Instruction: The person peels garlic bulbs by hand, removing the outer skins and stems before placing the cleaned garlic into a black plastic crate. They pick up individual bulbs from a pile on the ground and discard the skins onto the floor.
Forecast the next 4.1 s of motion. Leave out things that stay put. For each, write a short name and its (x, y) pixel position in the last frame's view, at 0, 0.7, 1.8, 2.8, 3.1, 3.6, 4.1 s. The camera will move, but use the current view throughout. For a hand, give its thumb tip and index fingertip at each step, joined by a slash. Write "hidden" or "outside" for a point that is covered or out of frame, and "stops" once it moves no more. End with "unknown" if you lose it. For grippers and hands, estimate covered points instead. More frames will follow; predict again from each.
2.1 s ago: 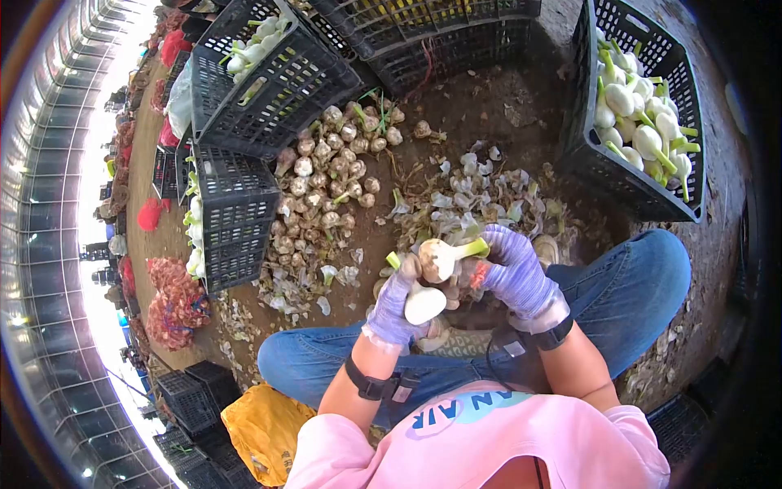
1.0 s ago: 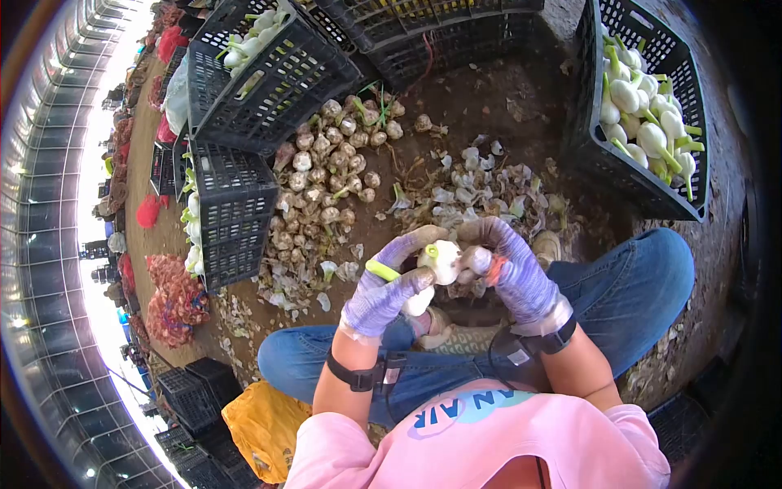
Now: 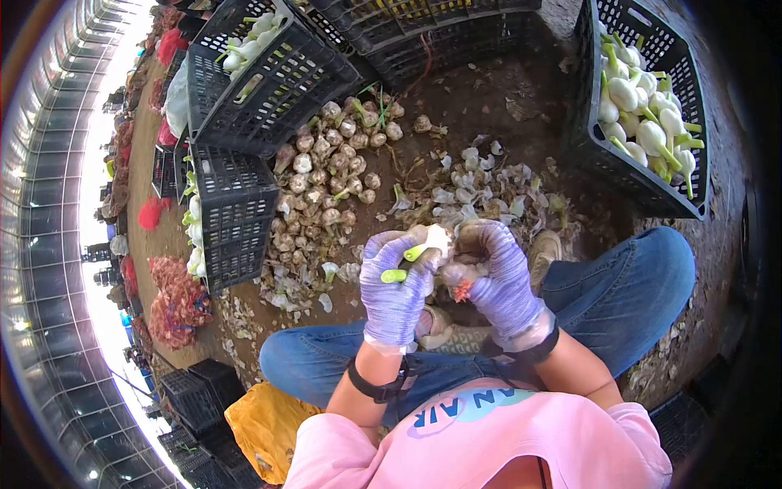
white garlic bulb with green stem: (420, 295) (409, 296) hidden (402, 283) (411, 286) (414, 289) (412, 269)
garlic bulb with green stem: (434, 244) (433, 266) (433, 293) (410, 254) (424, 258) (424, 261) (418, 222)
left hand: (435, 257)/(424, 240) (416, 277)/(411, 256) (412, 296)/(416, 279) (392, 247)/(401, 224) (417, 249)/(421, 230) (410, 254)/(413, 232) (395, 232)/(406, 223)
right hand: (451, 268)/(463, 239) (490, 240)/(478, 217) (464, 274)/(456, 271) (452, 293)/(441, 279) (453, 277)/(449, 263) (451, 271)/(449, 252) (468, 249)/(466, 234)

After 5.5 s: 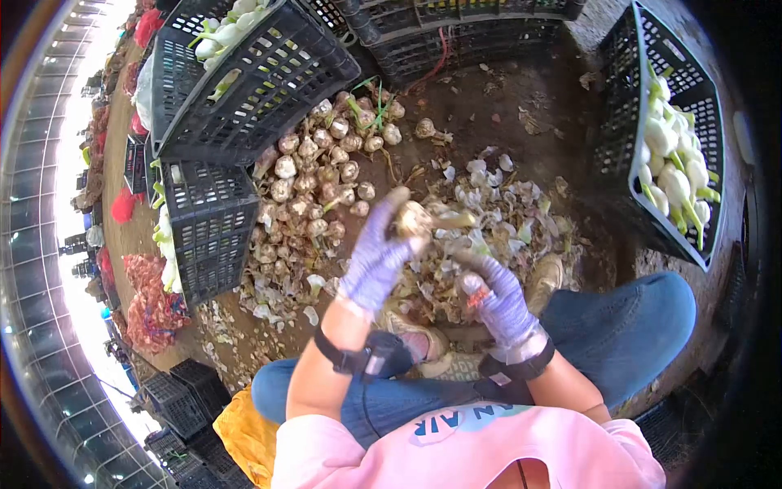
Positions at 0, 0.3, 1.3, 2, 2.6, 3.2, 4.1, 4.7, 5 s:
garlic bulb with pale stem: (413, 221) (467, 327) (461, 347) (448, 336) (458, 349) (433, 408) (405, 441) (348, 338) (390, 298)
left hand: (421, 242)/(408, 200) (484, 356)/(451, 305) (477, 379)/(448, 322) (425, 324)/(454, 305) (461, 370)/(457, 304) (448, 426)/(431, 381) (387, 480)/(384, 465) (319, 340)/(339, 328) (358, 291)/(372, 276)
right hand: (465, 279)/(457, 261) (493, 324)/(482, 291) (497, 347)/(480, 330) (488, 346)/(479, 315) (531, 347)/(490, 341) (469, 419)/(472, 389) (428, 410)/(431, 393) (397, 370)/(405, 327) (414, 306)/(421, 300)

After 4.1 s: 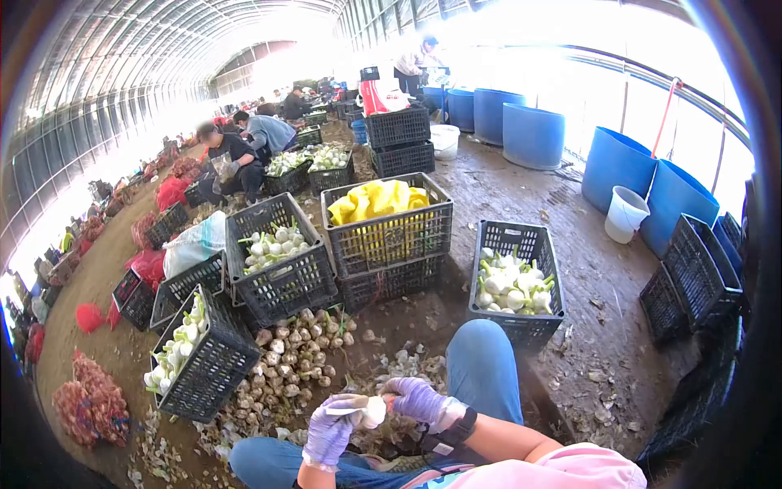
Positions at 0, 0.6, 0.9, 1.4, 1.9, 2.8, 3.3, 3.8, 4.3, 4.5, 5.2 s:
garlic bulb with pale stem: (371, 412) (337, 365) (354, 376) hidden hidden (366, 405) (367, 405) (354, 395) (341, 385) (355, 387) hidden
garlic bulb with green stem: hidden hidden hidden hidden (359, 366) (374, 384) (376, 377) (375, 374) (342, 359) (359, 362) hidden
left hand: (365, 411)/(362, 401) (323, 365)/(332, 363) (336, 371)/(344, 368) (329, 387)/(324, 386) (365, 365)/(360, 359) (387, 397)/(369, 372) (368, 381)/(366, 375) (367, 380)/(362, 371) (332, 365)/(332, 351) (343, 366)/(347, 356) (274, 316)/(269, 316)
right hand: (382, 403)/(382, 397) (362, 372)/(364, 354) (368, 356)/(370, 354) (375, 371)/(371, 367) (373, 368)/(368, 362) (390, 375)/(382, 374) (392, 378)/(382, 368) (402, 361)/(385, 360) (407, 350)/(404, 333) (380, 370)/(376, 361) (383, 374)/(379, 369)

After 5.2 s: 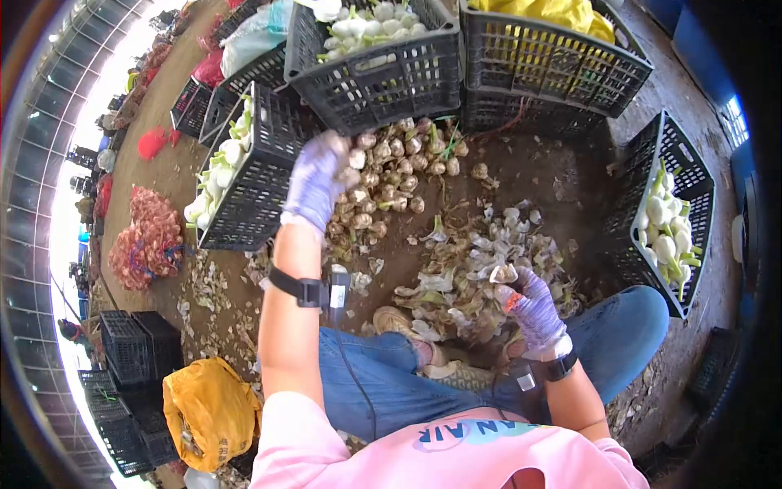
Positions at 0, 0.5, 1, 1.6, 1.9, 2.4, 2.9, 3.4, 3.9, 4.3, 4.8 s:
garlic bulb with short stem: hidden hidden (501, 296) (509, 365) (502, 357) (492, 346) (500, 345) (450, 325) (446, 268) (399, 234) hidden
left hand: (347, 147)/(341, 139) (405, 230)/(404, 229) (515, 323)/(506, 268) (510, 378)/(519, 348) (507, 384)/(503, 324) (484, 344)/(484, 300) (462, 360)/(510, 310) (420, 319)/(446, 289) (426, 265)/(435, 255) (395, 212)/(391, 214) (415, 210)/(408, 193)
right hand: (497, 291)/(494, 274) (480, 271)/(483, 255) (525, 306)/(517, 273) (541, 362)/(531, 331) (533, 360)/(522, 340) (518, 344)/(514, 325) (563, 315)/(542, 314) (571, 323)/(562, 298) (450, 361)/(445, 352) (466, 294)/(467, 286) (474, 277)/(473, 266)

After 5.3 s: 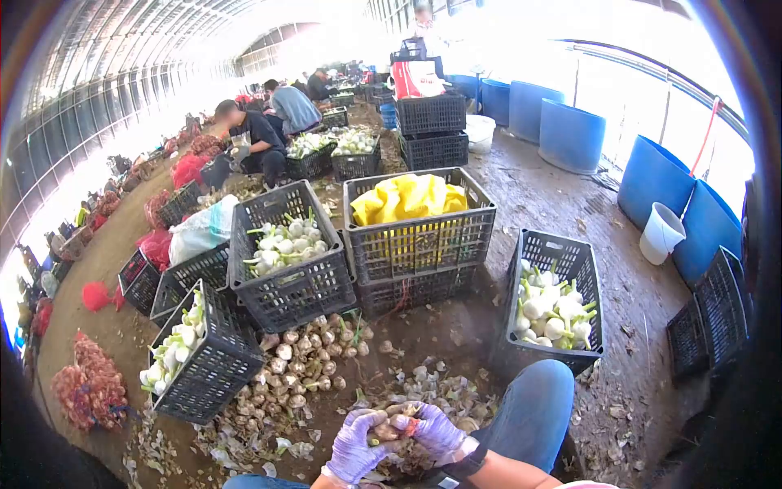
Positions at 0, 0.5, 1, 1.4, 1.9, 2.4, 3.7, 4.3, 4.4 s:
garlic bulb with short stem: hidden hidden (385, 463) (382, 461) (371, 454) (363, 446) hidden hidden hidden
garlic bulb with green stem: (387, 428) (391, 442) (388, 438) (382, 433) (387, 432) (362, 416) hidden hidden hidden
brown-stained garlic bulb: hidden hidden hidden hidden hidden hidden (337, 376) (365, 379) (376, 395)
left hand: (402, 446)/(382, 420) (406, 457)/(385, 431) (380, 435)/(376, 423) (384, 441)/(375, 418) (377, 439)/(374, 424) (348, 425)/(357, 412) (339, 381)/(335, 371) (374, 390)/(363, 369) (387, 409)/(368, 381)
right hand: (398, 417)/(387, 413) (407, 435)/(395, 428) (403, 435)/(400, 426) (421, 416)/(410, 423) (439, 396)/(427, 401) (400, 438)/(401, 414) (394, 405)/(389, 404) (393, 404)/(390, 394) (399, 402)/(393, 395)

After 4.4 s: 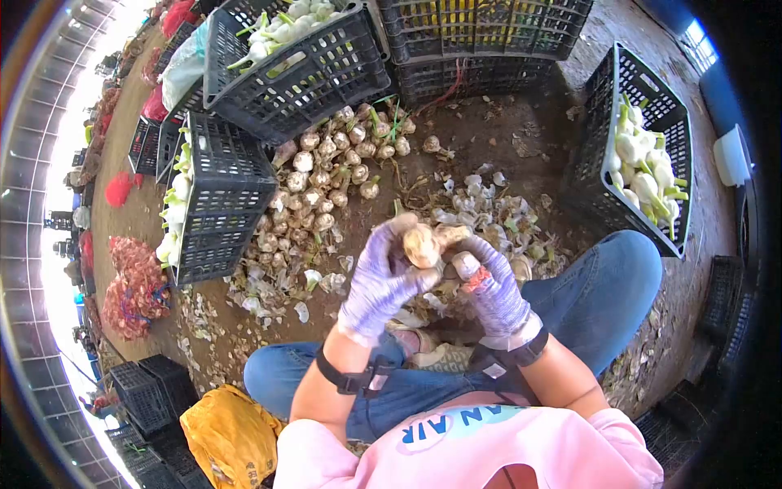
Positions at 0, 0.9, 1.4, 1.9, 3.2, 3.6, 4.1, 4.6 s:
brown-stained garlic bulb: (422, 246) (440, 293) (437, 291) (435, 307) (445, 323) (433, 307) (427, 321) (405, 280)
left hand: (438, 279)/(409, 220) (413, 290)/(435, 269) (427, 300)/(422, 275) (435, 319)/(426, 290) (428, 335)/(433, 319) (431, 323)/(428, 307) (398, 343)/(395, 304) (373, 287)/(384, 272)
right hand: (456, 262)/(447, 243) (465, 296)/(460, 274) (493, 266)/(474, 250) (457, 305)/(453, 281) (462, 290)/(465, 272) (455, 324)/(459, 294) (457, 311)/(449, 294) (448, 303)/(446, 264)

